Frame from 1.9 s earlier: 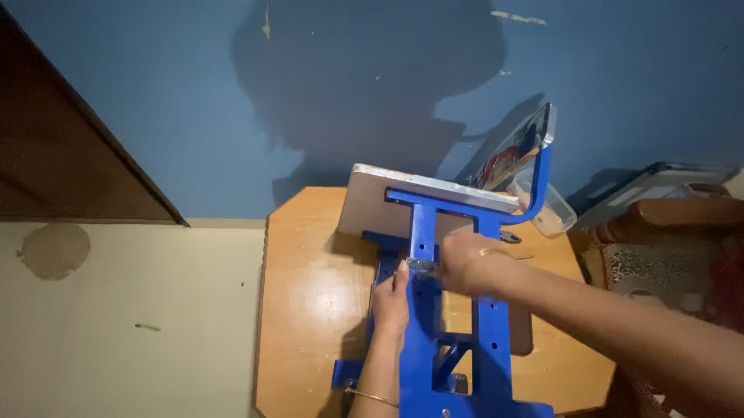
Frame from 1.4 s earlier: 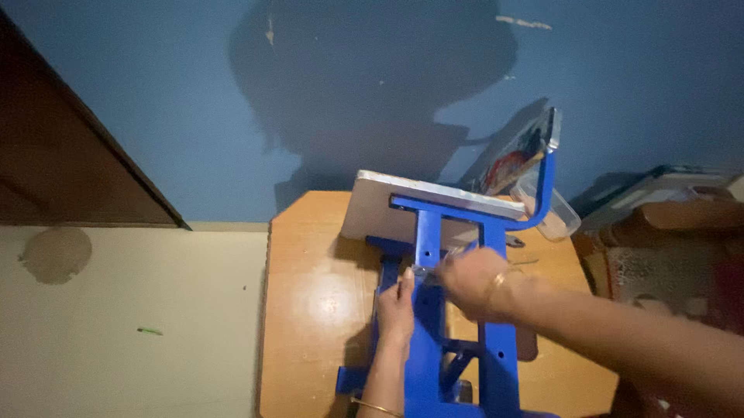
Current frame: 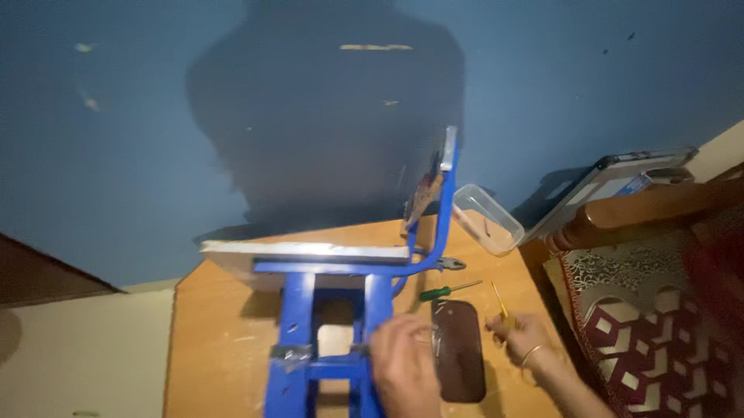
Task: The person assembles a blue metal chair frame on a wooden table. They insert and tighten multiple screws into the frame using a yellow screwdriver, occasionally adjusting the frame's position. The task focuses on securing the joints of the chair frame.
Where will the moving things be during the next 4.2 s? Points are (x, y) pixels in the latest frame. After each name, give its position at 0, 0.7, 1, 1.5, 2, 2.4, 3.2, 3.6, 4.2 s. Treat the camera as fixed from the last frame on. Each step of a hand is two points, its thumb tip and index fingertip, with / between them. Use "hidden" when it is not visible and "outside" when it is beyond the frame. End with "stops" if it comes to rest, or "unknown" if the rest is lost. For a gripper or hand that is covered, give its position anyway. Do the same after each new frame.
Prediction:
blue metal chair: (337, 300) (337, 300) (337, 300) (337, 300) (337, 300) (328, 290) (319, 296) (343, 281) (338, 283)
yellow screwdriver: (503, 311) (483, 344) (481, 320) (458, 308) (465, 304) (421, 310) hidden hidden hidden
left hand: (419, 334)/(422, 323) (444, 360)/(432, 349) (449, 340)/(441, 330) (445, 315)/(443, 312) (457, 303)/(446, 293) (385, 304)/(337, 269) (336, 322)/(263, 268) (278, 314)/(249, 279) (247, 336)/(251, 310)
right hand: (488, 319)/(487, 329) (474, 349)/(485, 349) (471, 320)/(475, 319) (450, 313)/(452, 312) (456, 306)/(449, 312) (418, 281)/(410, 287) (478, 277)/(480, 283) (413, 311)/(417, 318) (408, 320)/(421, 311)

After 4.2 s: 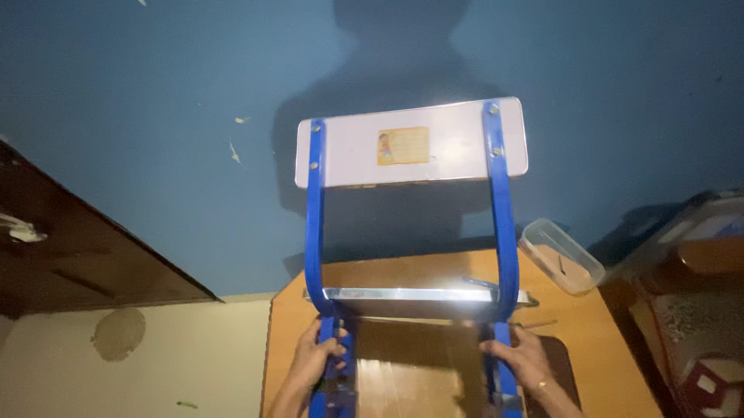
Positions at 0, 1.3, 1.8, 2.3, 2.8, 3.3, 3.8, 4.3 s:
blue metal chair: (414, 304) (413, 308) (404, 307) (410, 313) (413, 318) stops
yellow screwdriver: hidden hidden (433, 318) (431, 356) (415, 378) (411, 398) (414, 380) (421, 362)
small silver screw: hidden hidden hidden (410, 360) (393, 389) hidden hidden hidden
left hand: (337, 344)/(340, 322) (366, 324)/(374, 314) (367, 336)/(370, 321) (405, 402)/(371, 355) (403, 401)/(394, 377) (404, 409)/(402, 383) (402, 412)/(401, 388) (399, 409)/(402, 392)
right hand: (483, 343)/(496, 336) (365, 337)/(395, 319) (423, 327)/(417, 320) (416, 365)/(415, 356) (398, 387)/(404, 369) (400, 400)/(400, 391) (403, 390)/(407, 385) (404, 380)/(410, 379)

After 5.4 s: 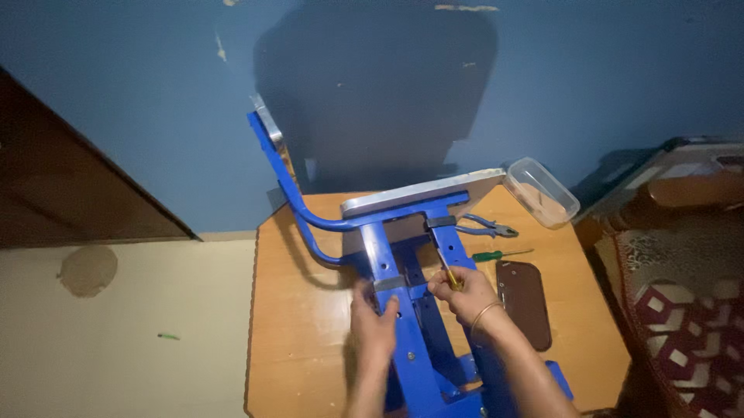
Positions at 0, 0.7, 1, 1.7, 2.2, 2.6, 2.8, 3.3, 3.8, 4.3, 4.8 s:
yellow screwdriver: (451, 278) (542, 263) (535, 279) (515, 292) (531, 242) (428, 256) (411, 258) (417, 269) (409, 278) (405, 280) (404, 285)
small silver screw: (398, 315) (398, 315) (398, 315) (398, 315) (398, 315) (398, 315) (398, 315) (395, 295) (389, 296) (388, 297) hidden
left hand: (389, 289)/(357, 278) (512, 264)/(506, 257) (498, 274)/(502, 273) (499, 282)/(495, 285) (512, 248)/(512, 248) (380, 262)/(377, 259) (377, 271)/(375, 269) (367, 294)/(367, 289) (384, 299)/(387, 292) (388, 301)/(390, 293) (390, 296)/(395, 293)
right hand: (429, 286)/(432, 288) (527, 271)/(524, 267) (525, 285)/(522, 282) (511, 299)/(509, 297) (512, 242)/(510, 247) (412, 278)/(413, 274) (393, 277)/(394, 273) (396, 289)/(400, 279) (394, 298)/(399, 287) stops

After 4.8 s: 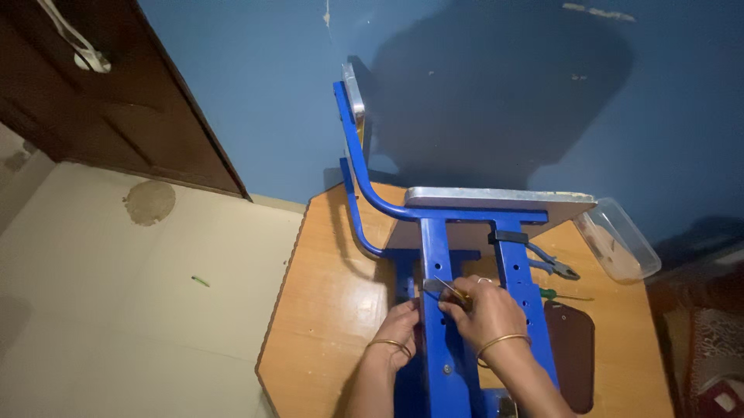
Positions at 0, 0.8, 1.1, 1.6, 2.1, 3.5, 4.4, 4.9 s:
right hand: (442, 307)/(451, 299) (442, 305)/(451, 299) (440, 307)/(450, 300) (440, 307)/(449, 299) (442, 304)/(450, 297) (436, 306)/(448, 298) (548, 269)/(540, 268) (524, 270)/(526, 274)

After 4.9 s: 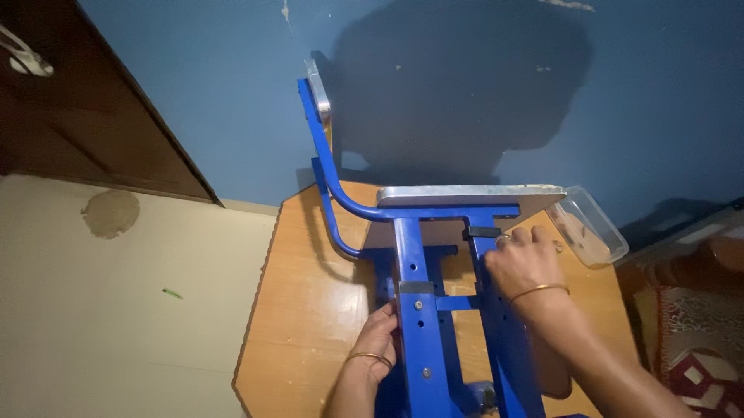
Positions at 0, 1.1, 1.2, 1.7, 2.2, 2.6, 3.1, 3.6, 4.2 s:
yellow screwdriver: hidden (514, 284) (514, 284) (528, 295) stops
right hand: (500, 259)/(502, 263) (529, 305)/(520, 255) (530, 309)/(521, 257) (436, 304)/(436, 279) (420, 307)/(423, 300) stops

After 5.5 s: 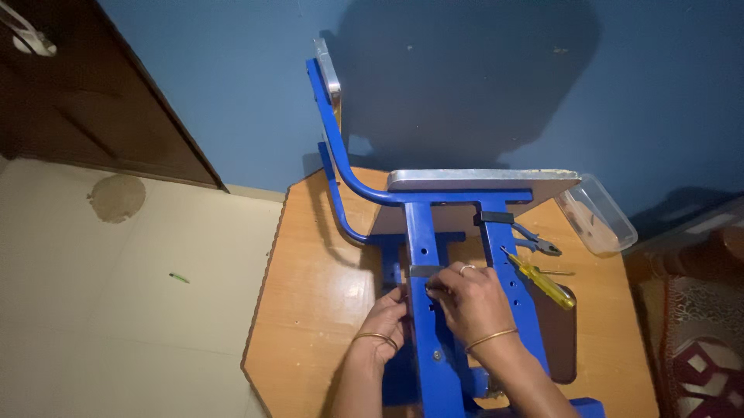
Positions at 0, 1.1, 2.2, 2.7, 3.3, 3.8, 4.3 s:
yellow screwdriver: (539, 280) (539, 280) (539, 280) (539, 280) (525, 268) (492, 292) (467, 290)
left hand: (418, 300)/(419, 288) (418, 290)/(421, 284) (410, 290)/(420, 290) (412, 280)/(421, 287) (423, 299)/(424, 284) stops
right hand: (432, 292)/(435, 288) (431, 291)/(434, 288) (432, 291)/(437, 288) (430, 293)/(434, 289) (510, 280)/(538, 246) (497, 302)/(490, 281) (471, 294)/(466, 283)

